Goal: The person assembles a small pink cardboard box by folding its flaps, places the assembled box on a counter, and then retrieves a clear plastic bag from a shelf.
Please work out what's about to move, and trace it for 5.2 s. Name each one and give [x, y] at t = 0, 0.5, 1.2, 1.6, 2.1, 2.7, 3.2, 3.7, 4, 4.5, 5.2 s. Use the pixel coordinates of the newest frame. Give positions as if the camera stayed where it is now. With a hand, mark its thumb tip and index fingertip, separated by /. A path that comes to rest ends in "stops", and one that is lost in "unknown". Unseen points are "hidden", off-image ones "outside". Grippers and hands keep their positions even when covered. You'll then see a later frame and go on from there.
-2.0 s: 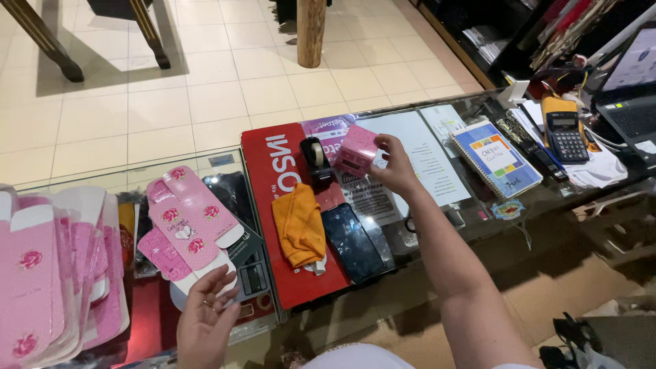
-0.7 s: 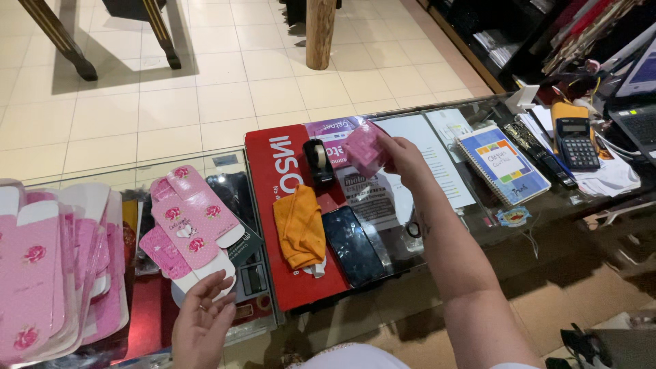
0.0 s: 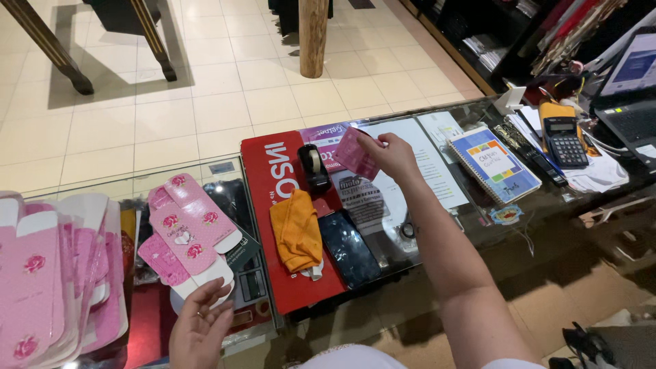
light pink rose-print box: [192, 222] [192, 222] [192, 222] [192, 222] [202, 226] [222, 228] [229, 230] [217, 236] [216, 239] [168, 244] [58, 289]
dark pink flat box blank: [166, 260] [166, 260] [166, 260] [166, 260] [166, 260] [166, 260] [169, 267] [166, 270] [164, 265] [134, 269] hidden
left hand: [229, 311]/[216, 284] [220, 321]/[206, 293] [214, 321]/[199, 294] [200, 329]/[188, 300] [169, 359]/[154, 309] [183, 330]/[176, 291] [174, 313]/[159, 290] [173, 294]/[178, 283] [170, 296]/[156, 274] [191, 285]/[158, 238] [30, 283]/[117, 247]
right hand: [360, 136]/[373, 146] [375, 166]/[359, 123] [397, 146]/[374, 108] [317, 189]/[311, 160] [210, 231]/[235, 201] [239, 234]/[251, 222] [242, 236]/[255, 223] [228, 245]/[243, 235] [233, 245]/[241, 238] [176, 288]/[185, 266] [129, 316]/[122, 296]

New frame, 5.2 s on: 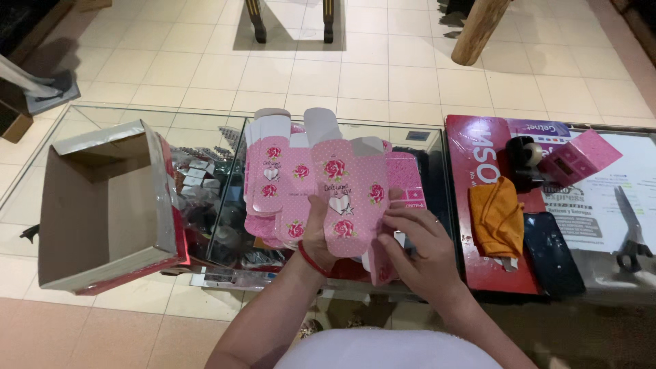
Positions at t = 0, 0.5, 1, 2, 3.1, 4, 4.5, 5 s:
light pink rose-print box: [348, 195] [368, 211] [369, 210] [367, 187] [383, 185] [403, 187] [404, 191] [401, 193]
left hand: [345, 183]/[391, 177] [371, 232]/[373, 193] [365, 214]/[372, 193] [359, 183]/[371, 178] [411, 229]/[376, 183] [388, 237]/[379, 192] [384, 234]/[376, 196] [382, 237]/[376, 198]
right hand: [382, 234]/[383, 217] [376, 234]/[393, 202] [375, 231]/[390, 203] [392, 249]/[404, 213] [398, 237]/[406, 216] [397, 234]/[417, 209] [395, 238]/[409, 217] [394, 240]/[409, 219]

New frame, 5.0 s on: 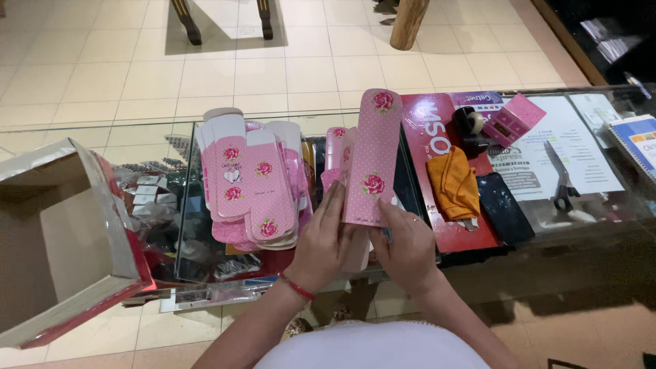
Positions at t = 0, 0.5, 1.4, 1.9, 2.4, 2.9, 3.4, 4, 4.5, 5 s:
light pink rose-print box: [369, 176] [368, 177] [364, 176] [354, 172] [357, 176] [361, 174] [359, 181] [359, 185] stops
left hand: [357, 223]/[345, 186] [355, 222]/[344, 186] [353, 225]/[338, 181] [355, 211]/[334, 183] [369, 219]/[335, 178] [358, 216]/[349, 187] [344, 203]/[341, 190] [353, 208]/[333, 184] [357, 212]/[332, 183] [354, 213]/[330, 183]
right hand: [368, 224]/[380, 201] [368, 226]/[376, 203] [368, 222]/[370, 202] [365, 227]/[368, 205] [360, 234]/[375, 191] [377, 218]/[386, 187] [377, 225]/[385, 189] [374, 228]/[379, 193] [370, 230]/[374, 197] [367, 229]/[371, 194]

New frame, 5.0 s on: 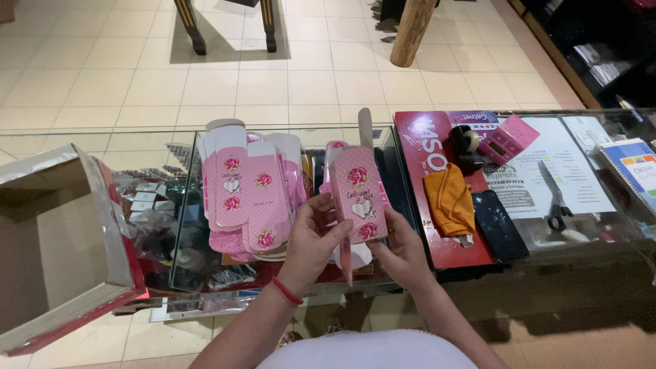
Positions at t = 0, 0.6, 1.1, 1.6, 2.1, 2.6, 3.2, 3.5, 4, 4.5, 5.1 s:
light pink rose-print box: [359, 199] [366, 211] [375, 216] [363, 217] [350, 217] [342, 214] [363, 227] [364, 233] [325, 203] [330, 202] [347, 204]
left hand: [352, 224]/[329, 193] [370, 235]/[351, 206] [374, 233]/[343, 193] [370, 240]/[355, 211] [360, 238]/[344, 209] [352, 242]/[333, 203] [360, 252]/[344, 209] [362, 261]/[345, 209] [340, 223]/[330, 203] [343, 218]/[343, 200] [366, 241]/[342, 210]
right hand: [365, 241]/[369, 206] [357, 246]/[372, 205] [367, 242]/[370, 218] [349, 251]/[377, 196] [346, 256]/[369, 196] [348, 251]/[360, 203] [356, 258]/[365, 209] [363, 259]/[367, 208] [361, 252]/[362, 201] [358, 240]/[362, 205] [368, 228]/[366, 206]

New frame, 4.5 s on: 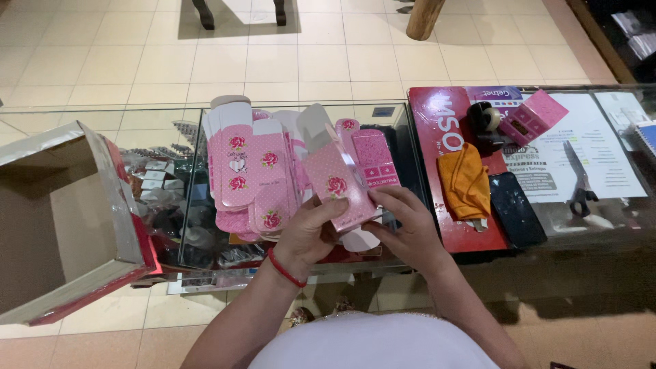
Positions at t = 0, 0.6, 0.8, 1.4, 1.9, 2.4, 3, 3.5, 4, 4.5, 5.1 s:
light pink rose-print box: [337, 184] [355, 187] [361, 186] [379, 209] [373, 224] [363, 225] stops
left hand: [351, 201]/[351, 183] [373, 226]/[349, 194] [371, 224]/[347, 203] [380, 255]/[369, 211] [376, 268]/[360, 177] [363, 252]/[348, 184] [359, 251]/[346, 186] [372, 268]/[361, 197] [367, 267]/[360, 198] [365, 259]/[351, 178] [369, 256]/[350, 175]
right hand: [365, 225]/[371, 188] [377, 212]/[375, 189] [390, 208]/[382, 189] [395, 214]/[405, 174] [383, 217]/[379, 189] [372, 204]/[365, 188] [370, 203]/[363, 189] [379, 232]/[374, 206] [386, 241]/[379, 211] [372, 220]/[366, 192] [383, 206]/[374, 180]

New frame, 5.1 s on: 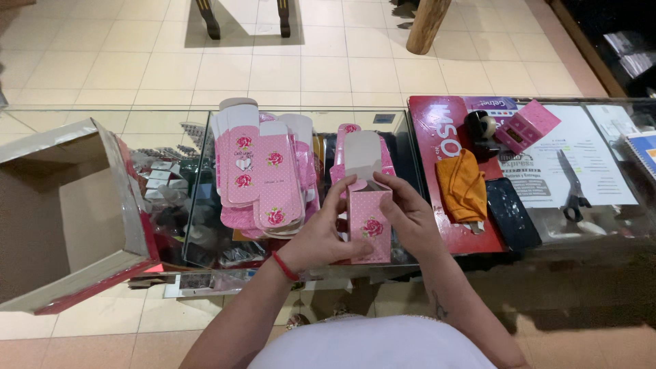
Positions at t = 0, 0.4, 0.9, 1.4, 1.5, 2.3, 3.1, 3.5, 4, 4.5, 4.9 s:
light pink rose-print box: [369, 220] [370, 218] [371, 216] [373, 214] [375, 213] [389, 204] [394, 204] stops
left hand: [373, 248]/[356, 172] [369, 242]/[353, 175] [365, 239]/[351, 175] [367, 235]/[346, 172] [375, 239]/[348, 170] [384, 252]/[359, 185] [391, 260]/[384, 204] [391, 262]/[393, 211] [391, 262]/[390, 221] stops
right hand: [387, 201]/[378, 176] [387, 193]/[375, 172] [388, 188]/[374, 170] [391, 183]/[375, 167] [394, 182]/[377, 166] [424, 177]/[403, 173] [425, 176]/[389, 173] [426, 176]/[384, 173] [425, 177]/[392, 174] stops

